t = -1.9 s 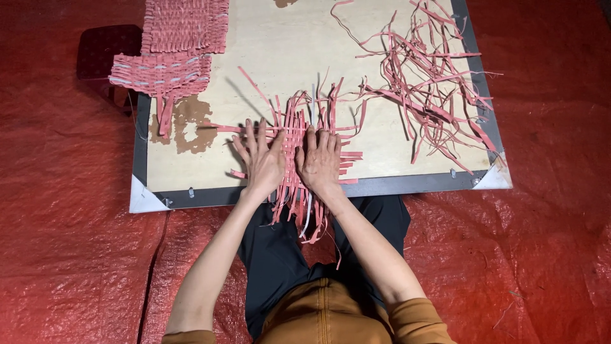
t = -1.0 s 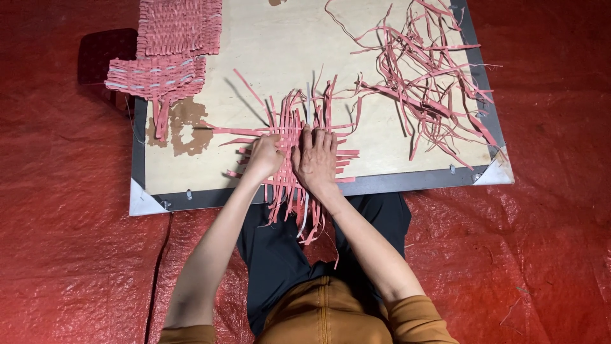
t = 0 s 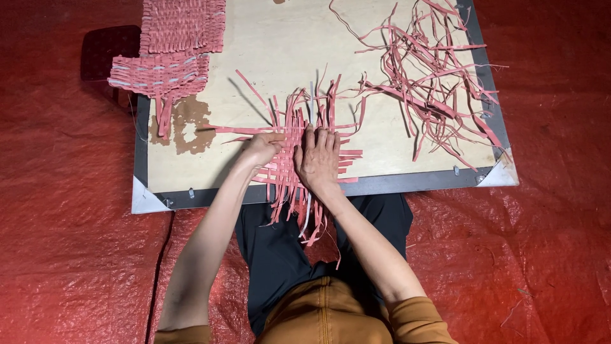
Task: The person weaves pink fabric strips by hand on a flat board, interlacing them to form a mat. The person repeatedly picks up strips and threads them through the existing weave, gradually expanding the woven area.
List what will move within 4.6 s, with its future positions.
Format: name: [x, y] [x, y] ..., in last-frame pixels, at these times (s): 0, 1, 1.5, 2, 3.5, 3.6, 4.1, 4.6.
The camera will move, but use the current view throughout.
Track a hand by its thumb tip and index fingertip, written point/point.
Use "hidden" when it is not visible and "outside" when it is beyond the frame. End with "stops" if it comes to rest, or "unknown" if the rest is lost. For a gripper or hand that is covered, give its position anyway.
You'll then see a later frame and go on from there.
left hand: [278, 148]/[285, 138] [279, 153]/[283, 142] [277, 154]/[280, 143] [285, 155]/[288, 134] [278, 156]/[278, 131] stops
right hand: [297, 149]/[310, 126] [297, 148]/[309, 126] [297, 148]/[309, 126] [298, 149]/[310, 126] [297, 148]/[310, 125] [298, 147]/[311, 123] [300, 168]/[281, 144] [300, 164]/[282, 143]

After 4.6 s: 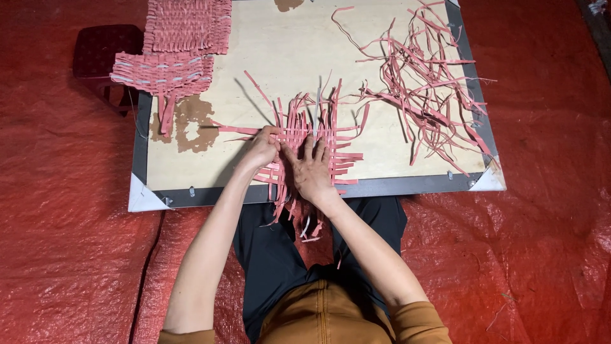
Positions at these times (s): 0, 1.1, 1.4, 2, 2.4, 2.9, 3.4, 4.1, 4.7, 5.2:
left hand: [271, 149]/[279, 131] [272, 144]/[281, 132] [274, 143]/[282, 132] [273, 149]/[275, 132] [289, 157]/[281, 136] [291, 157]/[281, 137] [295, 157]/[295, 139] [301, 149]/[303, 134] stops
right hand: [300, 167]/[283, 146] [297, 168]/[283, 149] [295, 169]/[282, 149] [293, 162]/[303, 134] [303, 155]/[319, 134] [305, 156]/[322, 135] stops

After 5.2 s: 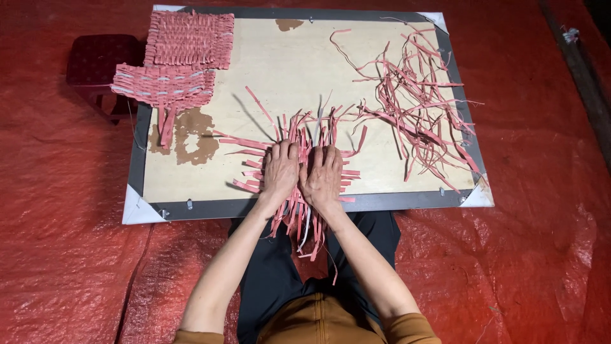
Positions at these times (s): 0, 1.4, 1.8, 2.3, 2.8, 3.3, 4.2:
left hand: [296, 162]/[296, 146] [294, 164]/[295, 148] [295, 164]/[295, 150] [266, 161]/[272, 145] [260, 186]/[273, 151] [264, 191]/[273, 151] [269, 193]/[278, 150]

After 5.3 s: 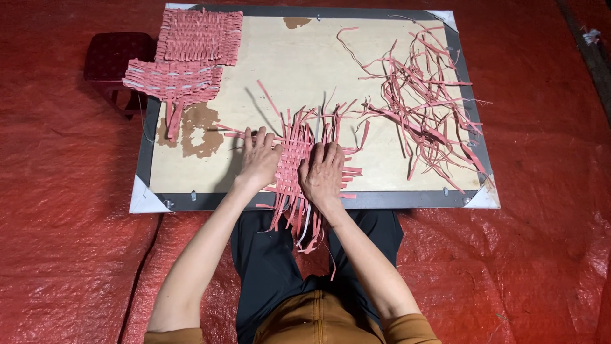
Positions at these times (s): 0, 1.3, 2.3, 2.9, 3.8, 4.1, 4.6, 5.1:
left hand: [274, 182]/[277, 151] [273, 186]/[281, 154] [274, 182]/[281, 151] [273, 182]/[280, 151] [275, 182]/[282, 150] [273, 184]/[281, 151] [267, 180]/[271, 150] [254, 250]/[250, 242]
right hand: [304, 162]/[320, 145] [305, 163]/[320, 145] [294, 176]/[290, 162] [289, 176]/[281, 162] [290, 174]/[284, 163] [293, 174]/[287, 159] [291, 176]/[287, 160] [382, 147]/[380, 134]

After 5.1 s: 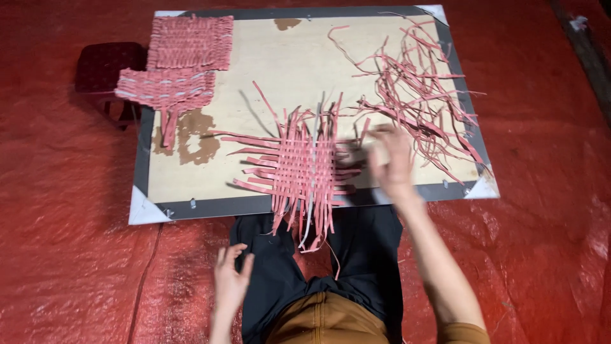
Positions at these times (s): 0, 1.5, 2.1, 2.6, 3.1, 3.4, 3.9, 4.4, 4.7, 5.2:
single pink fabric strip: hidden [450, 141] [281, 239] [281, 227] [282, 260] [279, 263] [226, 216] [233, 189] [233, 187] [235, 165]
left hand: [250, 256]/[246, 247] [244, 247]/[241, 240] [296, 236]/[299, 211] [222, 258]/[234, 248] [289, 298]/[287, 278] [262, 275]/[267, 263] [238, 216]/[230, 201] [253, 197]/[250, 190] [248, 194]/[249, 188] [244, 170]/[246, 166]
right hand: [371, 146]/[369, 133] [449, 138]/[448, 143] [317, 225]/[306, 224] [336, 210]/[324, 204] [313, 254]/[295, 254] [291, 259]/[287, 251] [361, 161]/[364, 151] [349, 159]/[356, 147] [350, 166]/[358, 151] [358, 198]/[371, 178]

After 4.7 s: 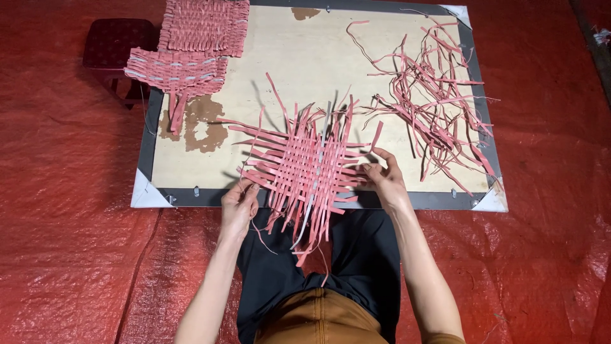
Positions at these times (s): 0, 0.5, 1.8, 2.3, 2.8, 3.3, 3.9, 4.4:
partly woven pink mat with loose ends: [308, 168] [310, 168] [301, 157] stops
single pink fabric strip: [243, 176] [246, 154] [269, 149] [276, 150] stops
left hand: [257, 185]/[259, 178] [255, 160]/[257, 156] [277, 166]/[276, 154] [270, 168]/[286, 153] [264, 166]/[283, 155] [266, 167]/[284, 156] stops
right hand: [364, 165]/[373, 150] [370, 198]/[384, 179] [294, 195]/[303, 179] [294, 199]/[304, 180] [296, 204]/[302, 179] [298, 203]/[300, 178] stops

